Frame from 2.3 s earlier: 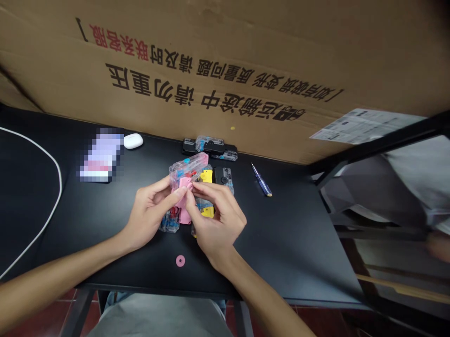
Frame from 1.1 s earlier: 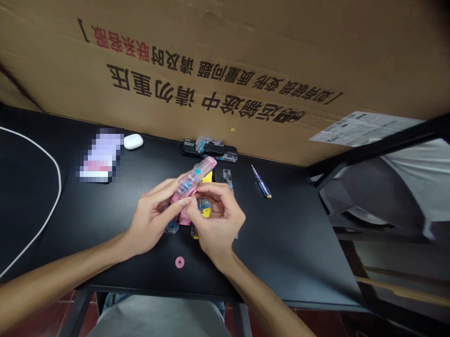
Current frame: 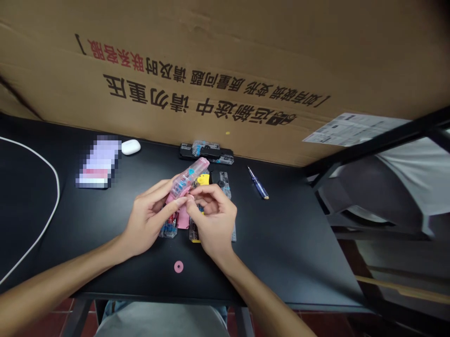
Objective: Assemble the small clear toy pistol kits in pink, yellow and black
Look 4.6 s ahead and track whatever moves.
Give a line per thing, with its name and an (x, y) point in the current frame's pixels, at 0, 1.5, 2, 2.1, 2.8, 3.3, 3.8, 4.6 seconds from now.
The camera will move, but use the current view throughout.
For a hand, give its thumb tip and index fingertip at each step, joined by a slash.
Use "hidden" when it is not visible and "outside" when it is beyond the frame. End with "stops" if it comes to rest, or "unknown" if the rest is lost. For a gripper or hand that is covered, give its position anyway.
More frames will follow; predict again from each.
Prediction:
clear toy pistol body with pink muzzle: (189, 178) (87, 145) (45, 138) (48, 145) (139, 170) (168, 166) (156, 158) (157, 159)
pink toy pistol grip: (179, 199) hidden (73, 150) (77, 151) (131, 184) (153, 183) (146, 178) (147, 177)
small pink disc: (179, 267) (179, 267) (179, 267) (179, 267) (178, 268) (171, 266) (177, 188) (173, 183)
left hand: (185, 199)/(193, 182) (80, 118)/(92, 148) (6, 86)/(69, 148) (37, 95)/(76, 155) (139, 143)/(145, 177) (166, 162)/(164, 172) (154, 154)/(153, 163) (156, 157)/(153, 162)
right hand: (185, 197)/(190, 195) (191, 197)/(190, 197) (192, 194)/(191, 191) (192, 194)/(187, 187) (178, 277)/(182, 272) (169, 268)/(177, 265) (177, 187)/(182, 188) (174, 181)/(178, 185)

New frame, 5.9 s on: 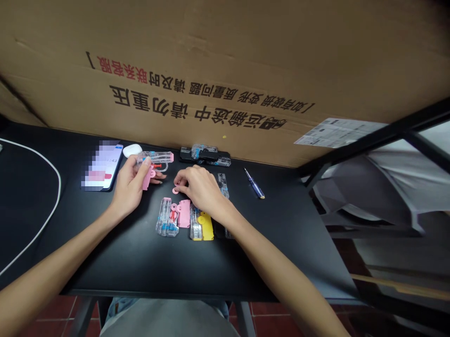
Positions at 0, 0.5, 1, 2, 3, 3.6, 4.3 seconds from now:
clear toy pistol body with pink muzzle: (156, 160) (154, 158) (154, 159) (171, 165) (163, 168) stops
pink toy pistol grip: (148, 178) (146, 176) (146, 177) (170, 190) (185, 182) (189, 186) (188, 186)
left hand: (154, 157)/(151, 163) (152, 156)/(149, 162) (152, 156)/(149, 163) (170, 172)/(163, 175) (176, 177)/(166, 164) (178, 176)/(172, 169) (177, 176)/(171, 170)
right hand: (177, 187)/(177, 187) (176, 188)/(179, 187) (175, 185)/(176, 186) (179, 180)/(182, 167) (181, 183)/(182, 173) (181, 185)/(183, 182) (180, 186)/(184, 183)

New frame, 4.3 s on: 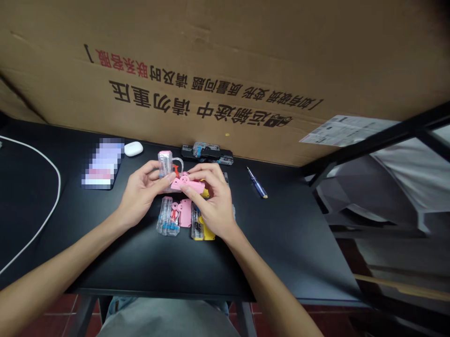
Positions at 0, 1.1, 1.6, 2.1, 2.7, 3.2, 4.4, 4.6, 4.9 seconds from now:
clear toy pistol body with pink muzzle: (167, 166) (168, 167) (160, 166) (162, 174) (168, 178) (167, 179) (171, 181) stops
pink toy pistol grip: (190, 185) (189, 187) (193, 182) (203, 177) (205, 177) stops
left hand: (178, 175)/(172, 169) (180, 176)/(174, 170) (172, 168)/(163, 165) (170, 170)/(164, 171) (173, 175)/(165, 170) (173, 176)/(164, 172) (174, 178)/(163, 170) stops
right hand: (182, 185)/(185, 182) (183, 184)/(184, 184) (188, 179)/(190, 180) (199, 173)/(201, 174) (202, 173)/(204, 174) stops

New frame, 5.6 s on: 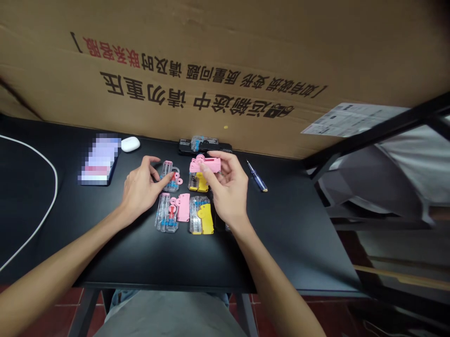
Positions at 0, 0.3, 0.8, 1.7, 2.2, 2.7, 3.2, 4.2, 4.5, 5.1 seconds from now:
pink toy pistol grip: (206, 165) (198, 168) (177, 175) (184, 174) (182, 175) (181, 176) (183, 173) stops
left hand: (172, 173)/(160, 163) (170, 164)/(160, 159) (176, 167)/(180, 171) (171, 178)/(170, 164) (168, 176)/(164, 164) (167, 177)/(164, 164) (167, 177)/(165, 164) (170, 176)/(167, 163) stops
right hand: (200, 166)/(209, 154) (195, 171)/(193, 159) (174, 195)/(171, 163) (182, 181)/(178, 165) (181, 181)/(177, 164) (180, 182)/(176, 165) (182, 179)/(177, 160) (182, 178)/(177, 154) (184, 177)/(181, 153) (200, 172)/(201, 151)

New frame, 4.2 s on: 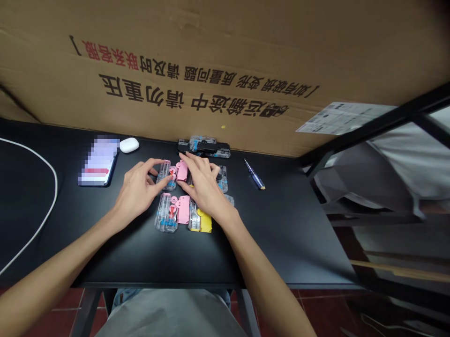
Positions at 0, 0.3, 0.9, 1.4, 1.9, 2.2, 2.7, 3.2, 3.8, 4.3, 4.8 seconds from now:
left hand: (170, 177)/(167, 163) (168, 177)/(169, 163) (167, 175)/(169, 164) (175, 181)/(176, 164) (186, 208)/(191, 201) (184, 213)/(194, 204) (182, 211)/(188, 202) (183, 206)/(186, 197) (179, 198)/(182, 187) stops
right hand: (182, 178)/(177, 154) (184, 177)/(180, 153) (200, 172)/(200, 151) (199, 180)/(201, 167) (202, 178)/(202, 167) (203, 177)/(202, 167) (206, 175)/(205, 167) (205, 176)/(205, 167) (196, 185)/(201, 162) (206, 186)/(208, 162) (208, 186)/(209, 161)

